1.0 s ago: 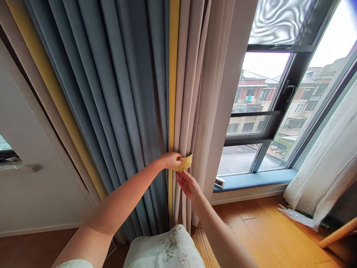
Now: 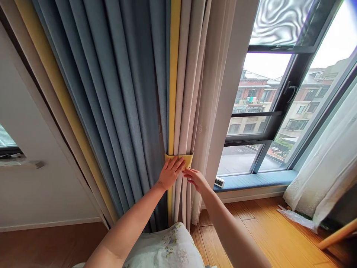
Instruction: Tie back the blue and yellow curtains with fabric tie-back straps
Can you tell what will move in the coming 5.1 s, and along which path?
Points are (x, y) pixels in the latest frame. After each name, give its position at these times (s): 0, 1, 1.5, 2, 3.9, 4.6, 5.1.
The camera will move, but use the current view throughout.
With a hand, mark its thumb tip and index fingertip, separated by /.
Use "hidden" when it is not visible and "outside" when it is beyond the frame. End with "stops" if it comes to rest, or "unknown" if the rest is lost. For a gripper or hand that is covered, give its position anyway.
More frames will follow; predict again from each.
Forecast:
blue, yellow and beige curtain: (109, 112) (109, 112) (109, 112) (109, 112) (106, 121) (99, 124) (97, 125)
left hand: (179, 170)/(186, 162) (180, 174)/(185, 171) (181, 166)/(181, 165) (181, 169)/(182, 170) (143, 168)/(137, 162) (136, 167)/(124, 161) (144, 170)/(147, 164)
right hand: (186, 167)/(185, 171) (180, 157)/(180, 157) (181, 159)/(180, 159) (180, 158)/(180, 158) (168, 171)/(172, 163) (157, 174)/(156, 171) (151, 179)/(150, 173)

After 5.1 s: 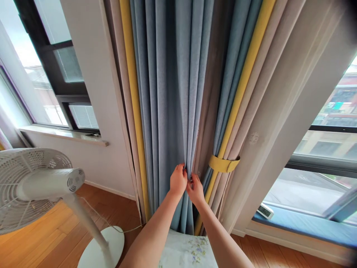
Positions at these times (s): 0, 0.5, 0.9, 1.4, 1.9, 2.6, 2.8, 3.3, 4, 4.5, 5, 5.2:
blue, yellow and beige curtain: (166, 123) (166, 122) (165, 124) (163, 126) (164, 126) (161, 121) (160, 119) (160, 121) (162, 123) stops
left hand: (183, 170)/(186, 165) (167, 164)/(162, 156) (181, 171)/(182, 167) (164, 163)/(155, 154) (175, 167)/(175, 172) (153, 162)/(148, 156) (153, 162)/(153, 161) (170, 169)/(172, 169) (156, 164)/(155, 164) (167, 170)/(168, 170) (168, 165)/(162, 157) (162, 164)/(158, 154)
right hand: (188, 181)/(187, 174) (190, 176)/(189, 177) (187, 178)/(186, 176) (188, 175)/(187, 176) (181, 171)/(181, 172) (178, 173)/(178, 171) (178, 172)/(177, 170) (171, 176)/(175, 169) (174, 170)/(175, 168) (169, 174)/(171, 168) (169, 172)/(173, 167) (172, 171)/(177, 166)

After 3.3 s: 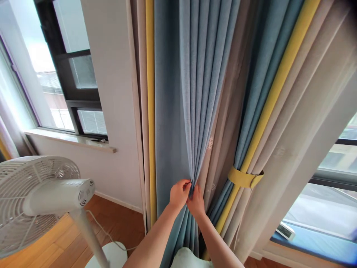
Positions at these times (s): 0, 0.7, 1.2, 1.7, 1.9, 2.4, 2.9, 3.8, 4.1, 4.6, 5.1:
left hand: (188, 183)/(190, 182) (171, 176)/(170, 175) (185, 184)/(185, 183) (186, 179)/(178, 168) (179, 177)/(174, 165) (181, 175)/(183, 173) (163, 169)/(165, 171) (183, 180)/(183, 178) (181, 182)/(181, 182) (174, 180)/(173, 174) (181, 176)/(180, 175)
right hand: (187, 190)/(191, 182) (190, 183)/(190, 180) (185, 188)/(187, 180) (186, 186)/(189, 180) (189, 184)/(193, 179) (185, 179)/(192, 173) (200, 185)/(200, 183) (191, 189)/(188, 188) (188, 187)/(189, 185) (198, 185)/(195, 187) (197, 185)/(194, 185)

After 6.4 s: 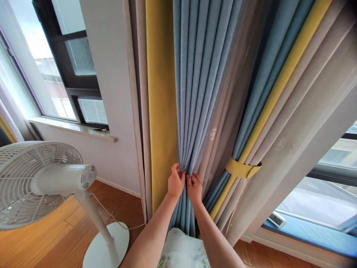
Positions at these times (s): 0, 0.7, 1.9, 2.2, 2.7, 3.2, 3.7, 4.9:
left hand: (183, 172)/(178, 164) (153, 163)/(144, 158) (149, 160)/(140, 155) (158, 164)/(157, 167) (180, 171)/(182, 176) (148, 160)/(139, 155) (167, 169)/(168, 171) (183, 171)/(180, 165)
right hand: (190, 177)/(187, 174) (186, 175)/(184, 175) (183, 175)/(182, 177) (181, 173)/(181, 174) (179, 176)/(179, 175) (182, 176)/(182, 177) (181, 173)/(180, 173) (177, 181)/(175, 173)

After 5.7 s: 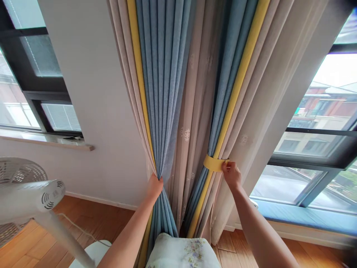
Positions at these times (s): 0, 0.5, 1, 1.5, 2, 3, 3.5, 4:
yellow fabric tie-back strap: (215, 164) (225, 170) (239, 178) (231, 182) (229, 195) (200, 176) (231, 183) (288, 195)
blue, yellow and beige curtain: (229, 112) (247, 118) (266, 127) (246, 121) (270, 128) (209, 119) (247, 123) (247, 123)
blue, yellow and beige curtain: (157, 123) (155, 125) (155, 127) (156, 123) (158, 126) (180, 123) (168, 124) (165, 127)
left hand: (161, 176)/(159, 172) (161, 176)/(160, 174) (159, 177)/(160, 172) (161, 176)/(162, 171) (164, 177)/(153, 165) (188, 176)/(186, 178) (173, 174)/(175, 167) (169, 177)/(157, 167)
right hand: (223, 163)/(226, 164) (234, 175)/(234, 179) (246, 188)/(246, 192) (241, 179)/(244, 186) (243, 196)/(240, 203) (197, 179)/(196, 183) unknown

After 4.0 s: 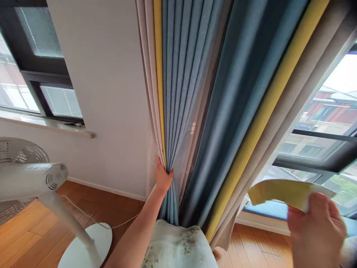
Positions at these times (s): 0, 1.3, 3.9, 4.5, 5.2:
yellow fabric tie-back strap: (287, 193) (181, 164) (200, 176) (175, 182) (157, 177)
blue, yellow and beige curtain: (171, 119) (172, 114) (167, 124) (155, 129) (159, 123)
left hand: (171, 168)/(160, 158) (165, 170)/(165, 161) (144, 156)/(148, 162) (120, 178)/(119, 172) (149, 165)/(151, 166)
right hand: (303, 203)/(293, 194) (186, 160)/(181, 158) (207, 178)/(208, 182) (181, 185)/(174, 182) (159, 172)/(154, 176)

